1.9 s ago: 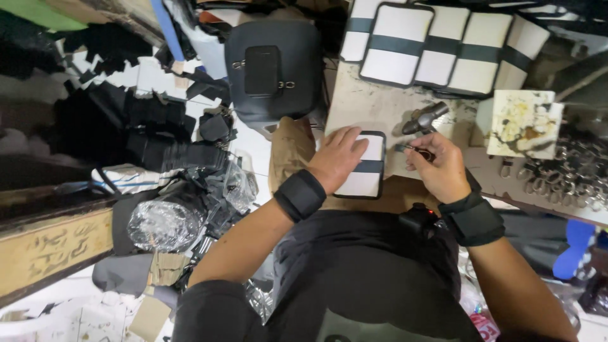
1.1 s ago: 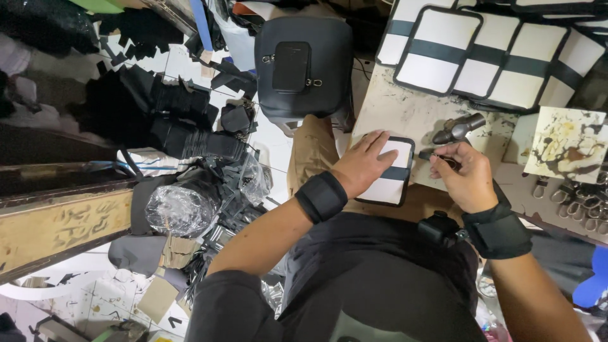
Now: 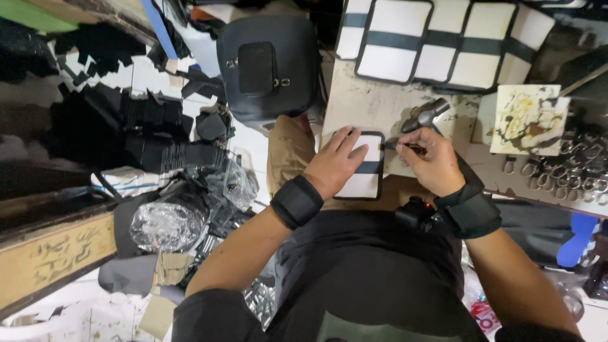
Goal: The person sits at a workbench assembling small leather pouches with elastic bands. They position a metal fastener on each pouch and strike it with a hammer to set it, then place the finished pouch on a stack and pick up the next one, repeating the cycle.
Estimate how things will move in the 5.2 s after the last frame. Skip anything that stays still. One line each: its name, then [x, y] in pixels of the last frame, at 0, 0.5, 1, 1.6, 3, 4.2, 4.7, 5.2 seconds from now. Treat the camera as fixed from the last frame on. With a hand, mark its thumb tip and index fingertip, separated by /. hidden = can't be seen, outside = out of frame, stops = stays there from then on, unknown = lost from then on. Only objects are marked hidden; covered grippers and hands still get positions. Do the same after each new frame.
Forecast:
black-edged pouch panel with elastic band: [358, 165] [358, 165] [358, 165] [358, 165] [358, 165] [358, 164] [365, 151] [350, 132]
metal swivel clasp with black tab: [406, 146] [399, 149] [395, 148] [394, 148] [395, 149] [398, 149] [410, 156] [388, 153]
left hand: [354, 155]/[365, 149] [355, 156]/[365, 148] [352, 157]/[367, 148] [352, 156]/[366, 148] [353, 158]/[372, 150] [353, 159]/[361, 125] [359, 160]/[353, 171] [362, 167]/[369, 158]
right hand: [402, 146]/[404, 138] [394, 148]/[395, 140] [393, 145]/[393, 138] [392, 147]/[391, 140] [392, 146]/[392, 139] [394, 149]/[395, 138] [407, 162]/[406, 148] [395, 164]/[393, 152]

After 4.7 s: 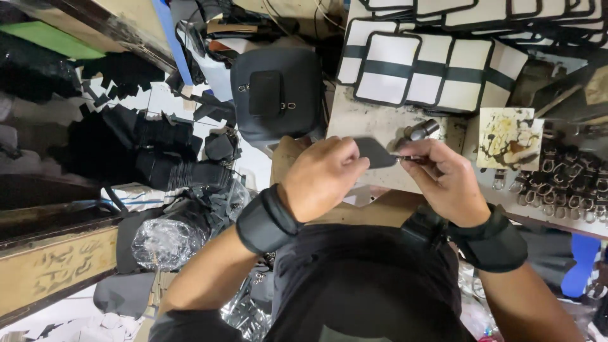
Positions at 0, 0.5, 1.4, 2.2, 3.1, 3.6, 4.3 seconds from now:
black-edged pouch panel with elastic band: [366, 154] [353, 140] stops
metal swivel clasp with black tab: [408, 158] [388, 159] stops
ball-peen hammer with dark handle: [425, 136] [425, 136] [425, 136] [427, 148] [391, 173] [399, 177] [424, 142]
left hand: [360, 162]/[354, 172] [364, 173]/[370, 164] [360, 170]/[368, 166] [366, 171]/[375, 163] [357, 168]/[359, 167] [357, 167]/[359, 168] [365, 173]/[371, 160]
right hand: [405, 165]/[404, 152] [395, 171]/[393, 159] [397, 161]/[388, 153] [434, 152]/[441, 137] [393, 175]/[388, 157] [396, 183]/[392, 166] [406, 159]/[404, 145]

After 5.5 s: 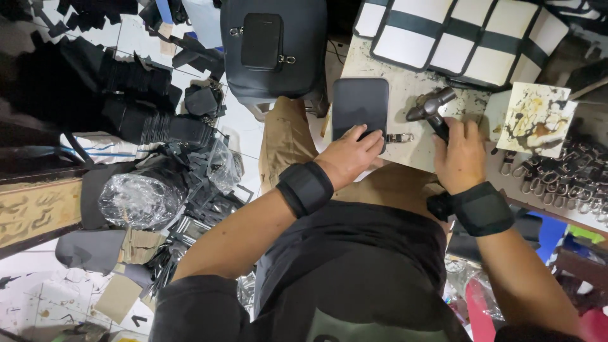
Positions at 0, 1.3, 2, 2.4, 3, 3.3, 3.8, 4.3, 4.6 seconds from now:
black-edged pouch panel with elastic band: [360, 115] [358, 120] [235, 52] [253, 47] [259, 39] [263, 38] [268, 35] [269, 38] [270, 46]
metal swivel clasp with black tab: [400, 138] hidden [251, 39] [240, 35] [231, 32] [232, 32] [236, 28] [239, 28] [240, 35]
ball-peen hammer with dark handle: [444, 130] [430, 136] [432, 137] [435, 138] [435, 143] [436, 144] [439, 149] stops
left hand: [377, 159]/[383, 139] [372, 168]/[368, 148] [236, 61]/[240, 33] [234, 45]/[234, 44] [280, 58]/[235, 34] [284, 65]/[238, 38] [292, 55]/[249, 28] [287, 64]/[254, 28] [292, 68]/[257, 36]
right hand: [437, 135]/[449, 120] [426, 146]/[430, 125] [424, 151]/[434, 120] [423, 157]/[439, 124] [428, 160]/[439, 127] [426, 159]/[439, 128] [428, 166]/[443, 133] stops

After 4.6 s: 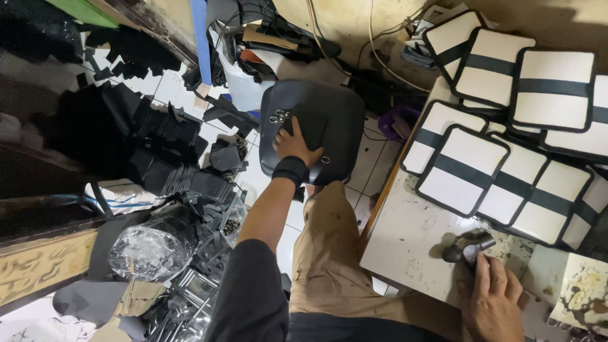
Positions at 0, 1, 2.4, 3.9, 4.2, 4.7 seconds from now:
black-edged pouch panel with elastic band: [463, 171] [463, 171] [438, 289] [425, 283] [421, 283] [421, 287]
metal swivel clasp with black tab: [276, 119] [292, 125] stops
metal swivel clasp with black tab: hidden hidden [567, 320] [550, 332] [511, 312] [475, 290]
ball-peen hammer with dark handle: [474, 267] [461, 261] [498, 270] stops
left hand: [322, 151]/[292, 118] [390, 190]/[410, 150] [406, 312]/[435, 291] [412, 267]/[429, 255] [410, 269]/[426, 258] [415, 268]/[427, 263]
right hand: [463, 288]/[481, 256] [465, 288]/[469, 250] [552, 321]/[570, 318] [554, 335]/[557, 321] [511, 314]/[515, 303] [471, 292]/[472, 278]

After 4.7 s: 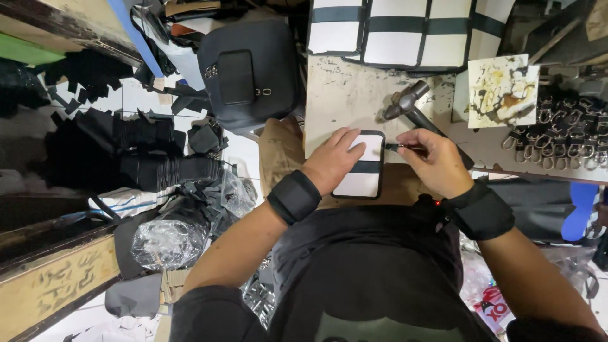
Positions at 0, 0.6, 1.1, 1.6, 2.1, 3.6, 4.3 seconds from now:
right hand: [401, 150]/[399, 138] [390, 154]/[389, 149] [390, 154]/[390, 150] [388, 152]/[387, 149] [391, 153]/[389, 142] stops

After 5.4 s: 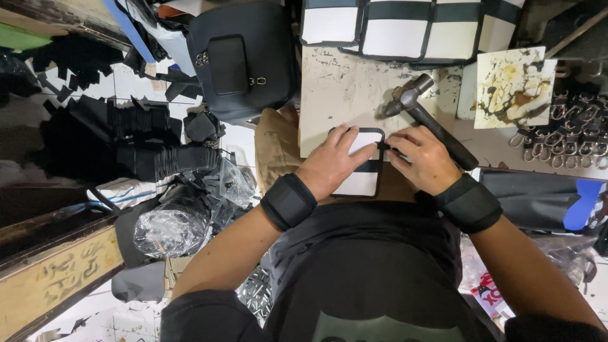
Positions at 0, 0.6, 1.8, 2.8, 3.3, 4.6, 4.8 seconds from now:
ball-peen hammer with dark handle: [429, 123] [429, 123] [429, 123] [429, 123] [417, 120] [408, 154] [422, 131]
left hand: [349, 154]/[373, 144] [347, 159]/[374, 145] [348, 155]/[376, 143] [349, 164]/[379, 143] [344, 155]/[359, 140] [346, 153]/[353, 136] [346, 153]/[354, 125]
right hand: [387, 151]/[386, 142] [390, 150]/[389, 139] [390, 151]/[388, 142] [395, 150]/[390, 141] [413, 128]/[420, 104] [399, 159]/[395, 140] [421, 134]/[418, 113]

